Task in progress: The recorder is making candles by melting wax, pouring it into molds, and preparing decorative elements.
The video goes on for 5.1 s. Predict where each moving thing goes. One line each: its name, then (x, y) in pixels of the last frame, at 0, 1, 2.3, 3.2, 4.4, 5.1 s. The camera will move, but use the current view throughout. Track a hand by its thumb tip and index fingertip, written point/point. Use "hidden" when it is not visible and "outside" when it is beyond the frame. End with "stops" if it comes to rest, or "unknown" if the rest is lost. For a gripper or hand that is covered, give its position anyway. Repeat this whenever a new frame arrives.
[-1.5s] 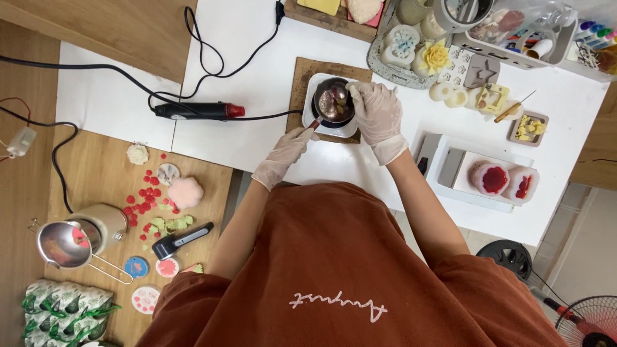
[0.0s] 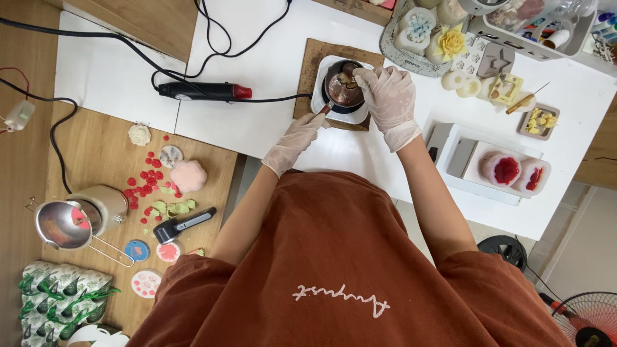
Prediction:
right hand: (360, 78)/(358, 72) (360, 77)/(361, 75) (355, 80)/(355, 76) (363, 80)/(362, 72) (366, 76)/(367, 73) (369, 68)/(374, 67)

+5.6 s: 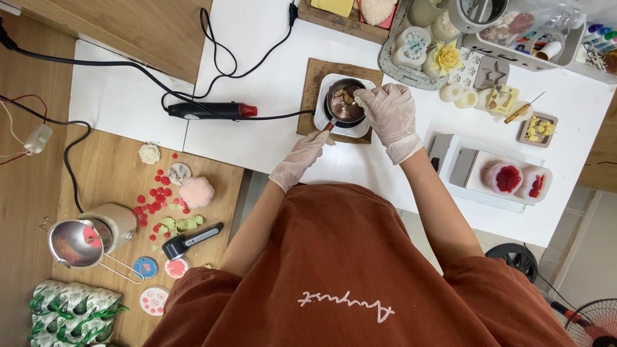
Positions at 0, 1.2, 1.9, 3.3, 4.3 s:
right hand: (362, 102)/(360, 94) (359, 100)/(360, 98) (352, 107)/(354, 102) (365, 88)/(371, 87) (370, 108)/(369, 102)

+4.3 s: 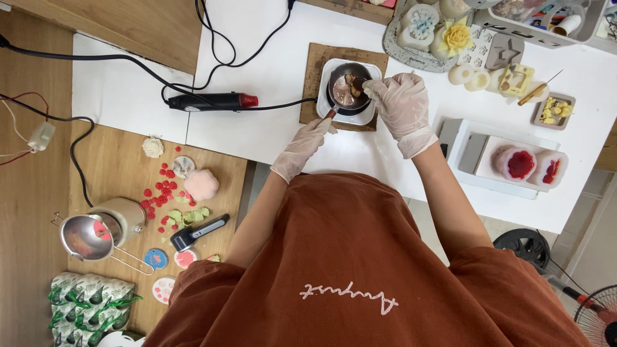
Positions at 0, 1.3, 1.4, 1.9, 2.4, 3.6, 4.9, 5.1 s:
right hand: (371, 93)/(370, 86) (360, 100)/(360, 93) (364, 89)/(365, 85) (363, 91)/(363, 84) (362, 92)/(361, 86) (365, 91)/(364, 87) (356, 92)/(355, 84) (359, 89)/(361, 87)

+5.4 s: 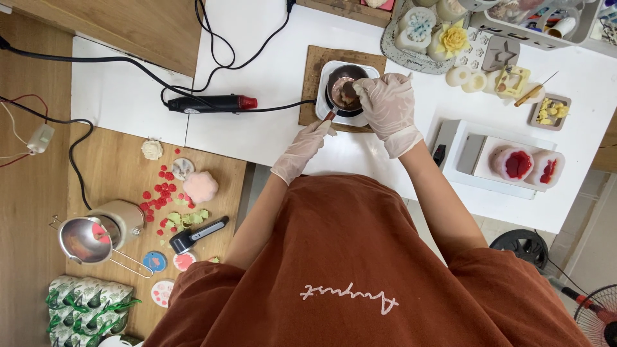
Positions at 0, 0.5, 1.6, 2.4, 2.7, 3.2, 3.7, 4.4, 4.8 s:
right hand: (357, 88)/(359, 85) (356, 92)/(358, 85) (362, 87)/(364, 81) (369, 94)/(366, 86) (370, 96)/(363, 88) (373, 96)/(362, 89) (365, 95)/(356, 88) (364, 96)/(354, 88) (365, 92)/(359, 82)

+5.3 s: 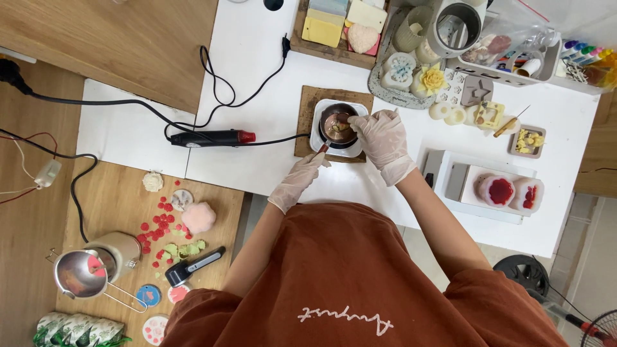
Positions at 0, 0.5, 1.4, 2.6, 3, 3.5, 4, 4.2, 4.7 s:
small steel melting pot with wooden handle: (338, 125) (338, 125) (337, 124) (339, 125) (337, 123) (335, 126) (331, 134) (329, 135) (336, 136)
small metal spoon: (345, 120) (347, 122) (343, 125) (340, 120) (341, 114) (340, 118) (338, 129) (335, 130) (344, 134)
left hand: (322, 156)/(328, 168) (322, 156)/(327, 170) (323, 156)/(328, 168) (325, 156)/(331, 169) (323, 154)/(328, 168) (321, 156)/(326, 171) (316, 160)/(324, 181) stops
right hand: (356, 127)/(353, 121) (357, 127)/(354, 123) (354, 129)/(353, 125) (347, 125)/(345, 119) (352, 120)/(348, 114) (347, 118)/(346, 113) (346, 130)/(346, 126) (340, 132)/(341, 131) (348, 128)/(350, 127)

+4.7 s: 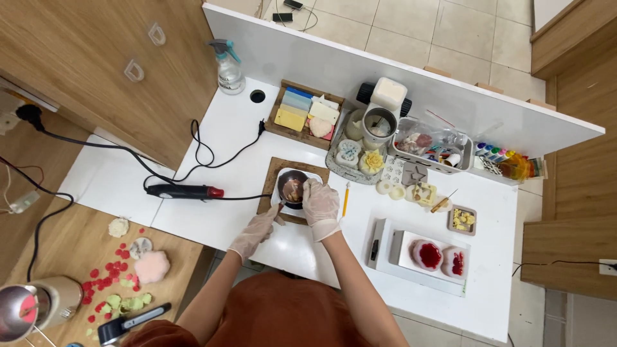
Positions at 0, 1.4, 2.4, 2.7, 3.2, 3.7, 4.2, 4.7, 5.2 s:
small steel melting pot with wooden handle: (292, 187) (302, 178) stops
small metal spoon: (301, 187) (306, 172) (300, 178) (301, 169) (296, 169) (295, 165) (291, 174) stops
left hand: (278, 205)/(281, 228) (282, 192)/(274, 211) stops
right hand: (304, 182)/(307, 182) (307, 172)/(309, 174) (306, 181)/(305, 179) (307, 173)/(305, 170) (300, 175)/(300, 172) (299, 171)/(299, 167) (298, 179)/(296, 173) (299, 184)/(292, 176) (298, 176)/(297, 174)

